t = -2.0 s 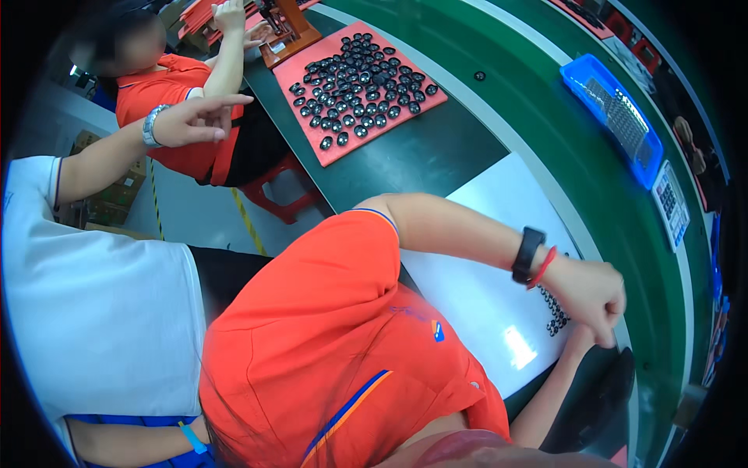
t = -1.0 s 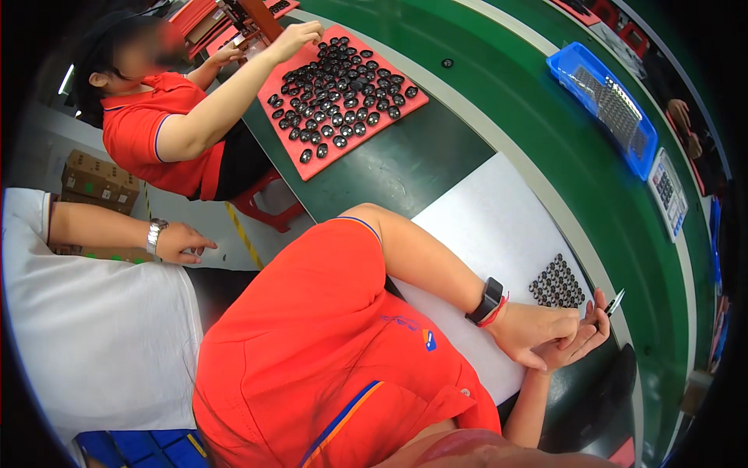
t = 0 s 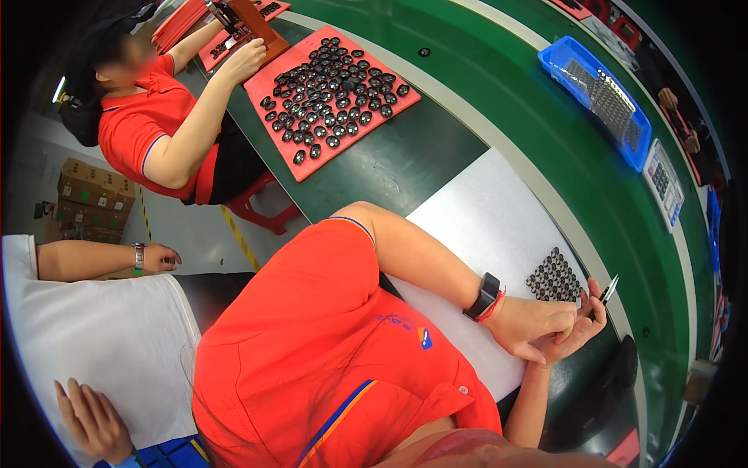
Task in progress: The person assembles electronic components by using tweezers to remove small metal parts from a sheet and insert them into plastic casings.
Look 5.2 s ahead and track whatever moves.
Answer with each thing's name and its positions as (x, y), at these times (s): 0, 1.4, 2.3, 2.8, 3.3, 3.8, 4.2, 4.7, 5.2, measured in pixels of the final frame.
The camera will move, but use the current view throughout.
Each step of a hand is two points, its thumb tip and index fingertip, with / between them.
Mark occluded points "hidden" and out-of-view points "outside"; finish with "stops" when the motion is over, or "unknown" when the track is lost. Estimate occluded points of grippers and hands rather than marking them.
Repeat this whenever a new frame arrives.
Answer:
black tweezers with white tips: (605, 295) (590, 311) (587, 318) (585, 320) (588, 331) (586, 330) (581, 320) (574, 310) (633, 291)
left hand: (537, 364)/(553, 340) (546, 359)/(572, 313) (543, 359)/(570, 317) (542, 358)/(570, 321) (546, 363)/(570, 329) (546, 364)/(566, 331) (544, 357)/(572, 326) (533, 354)/(562, 313) (589, 269)/(590, 255)
right hand: (592, 320)/(593, 295) (566, 310)/(587, 294) (557, 313)/(579, 303) (555, 318)/(579, 306) (536, 323)/(578, 301) (529, 312)/(595, 292) (549, 311)/(573, 302) (541, 306)/(566, 296) (617, 308)/(637, 293)

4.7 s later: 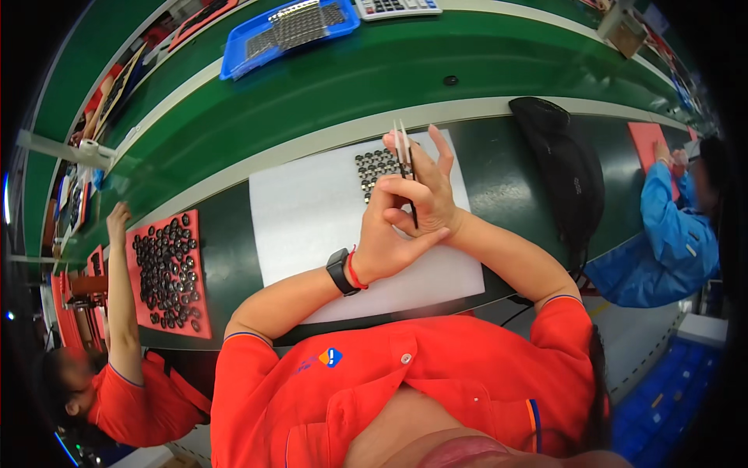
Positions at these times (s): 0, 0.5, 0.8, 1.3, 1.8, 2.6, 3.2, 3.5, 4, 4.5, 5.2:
black tweezers with white tips: (408, 173) (442, 88) (481, 101) (469, 99) (448, 111) (465, 165) (468, 168) (468, 173) (466, 176) (465, 172) (466, 169)
black oval plastic casing: (450, 81) (450, 81) (450, 81) (399, 93) (328, 195) stops
left hand: (444, 230)/(415, 184) (396, 130)/(387, 122) (431, 90)/(412, 74) (411, 94)/(401, 85) (342, 201)/(345, 178) (426, 211)/(425, 172) (421, 198)/(423, 182) stops
right hand: (383, 209)/(386, 178) (449, 114)/(450, 82) (471, 90)/(472, 76) (459, 90)/(453, 77) (463, 98)/(426, 107) (447, 175)/(449, 163) (454, 173)/(456, 162) (451, 180)/(454, 167) (451, 183)/(455, 171) (454, 177)/(454, 167) (456, 174)/(457, 165)

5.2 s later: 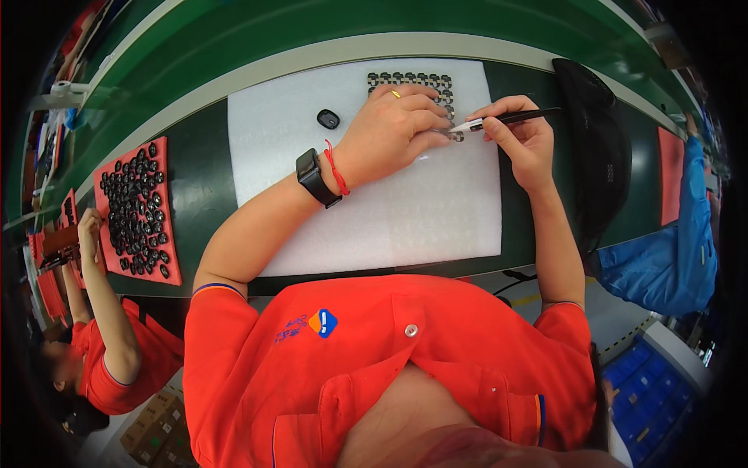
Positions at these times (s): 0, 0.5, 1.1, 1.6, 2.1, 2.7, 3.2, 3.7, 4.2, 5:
black tweezers with white tips: (503, 119) (511, 108) (442, 97) (404, 90) (406, 99) (405, 101) (404, 102) (405, 108) (401, 113) (383, 87)
black oval plastic casing: (328, 118) (342, 126) (358, 135) (357, 141) hidden hidden (357, 145) (356, 144) (356, 145) (285, 35)
small metal part: (457, 137) (464, 122) (399, 126) (353, 139) (354, 144) (354, 145) (353, 146) (352, 144) (354, 147) hidden
left hand: (443, 142)/(441, 127) (376, 145)/(365, 95) (359, 150)/(352, 125) (346, 156)/(345, 134) unknown
right hand: (489, 123)/(492, 112) (516, 100)/(508, 96) (437, 89)/(432, 88) (387, 94)/(387, 90) (387, 107)/(388, 100) unknown

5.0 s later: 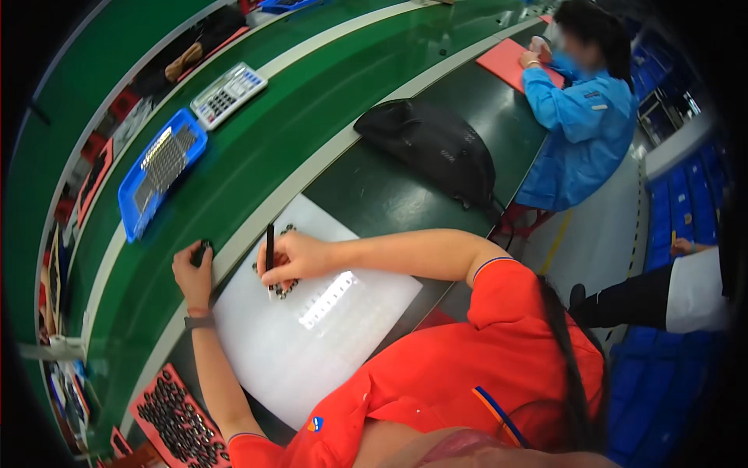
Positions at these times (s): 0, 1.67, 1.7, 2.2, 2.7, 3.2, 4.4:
black oval plastic casing: (200, 253) (189, 225) stops
left hand: (207, 249)/(197, 241) (189, 289)/(218, 306) (186, 297)/(215, 313) (186, 394)/(216, 399) (217, 391)/(208, 394) (194, 395)/(185, 394) (81, 289)/(145, 328)

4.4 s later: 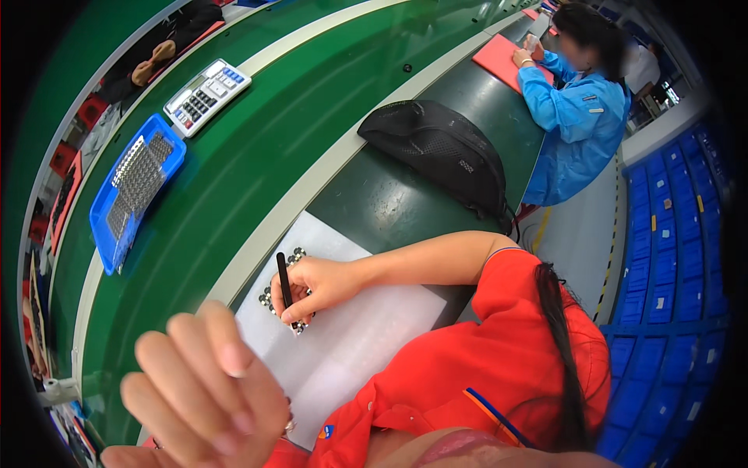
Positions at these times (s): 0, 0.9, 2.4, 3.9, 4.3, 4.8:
black tweezers with white tips: (285, 288) (284, 287) (277, 282) (305, 339) (301, 336) (287, 319)
right hand: (287, 322)/(285, 315) (287, 319)/(285, 312) (276, 308)/(269, 306) (312, 354)/(291, 360) (320, 354)/(294, 355) (303, 332)/(276, 335)

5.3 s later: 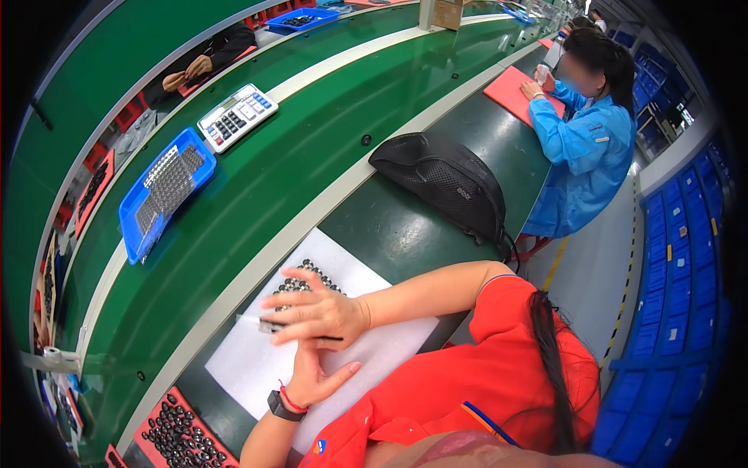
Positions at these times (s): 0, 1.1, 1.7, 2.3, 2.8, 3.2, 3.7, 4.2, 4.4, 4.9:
black tweezers with white tips: (292, 330) (287, 318) (300, 292) (300, 281) (302, 284) (303, 293) (300, 289) (297, 283) (300, 287) (319, 246)
left hand: (354, 364)/(335, 324) (349, 354)/(336, 327) (369, 341)/(343, 291) (374, 337)/(344, 289) (373, 336)/(351, 302) (372, 334)/(349, 302) (367, 330)/(349, 303) (363, 329)/(342, 293) (362, 327)/(343, 291) (318, 330)/(311, 313)
right hand: (302, 343)/(279, 343) (299, 332)/(276, 326) (312, 305)/(285, 290) (311, 289)/(285, 275) (313, 293)/(286, 278) (314, 304)/(287, 289) (312, 300)/(285, 284) (307, 295)/(282, 278) (309, 299)/(283, 282) (303, 250)/(289, 237)

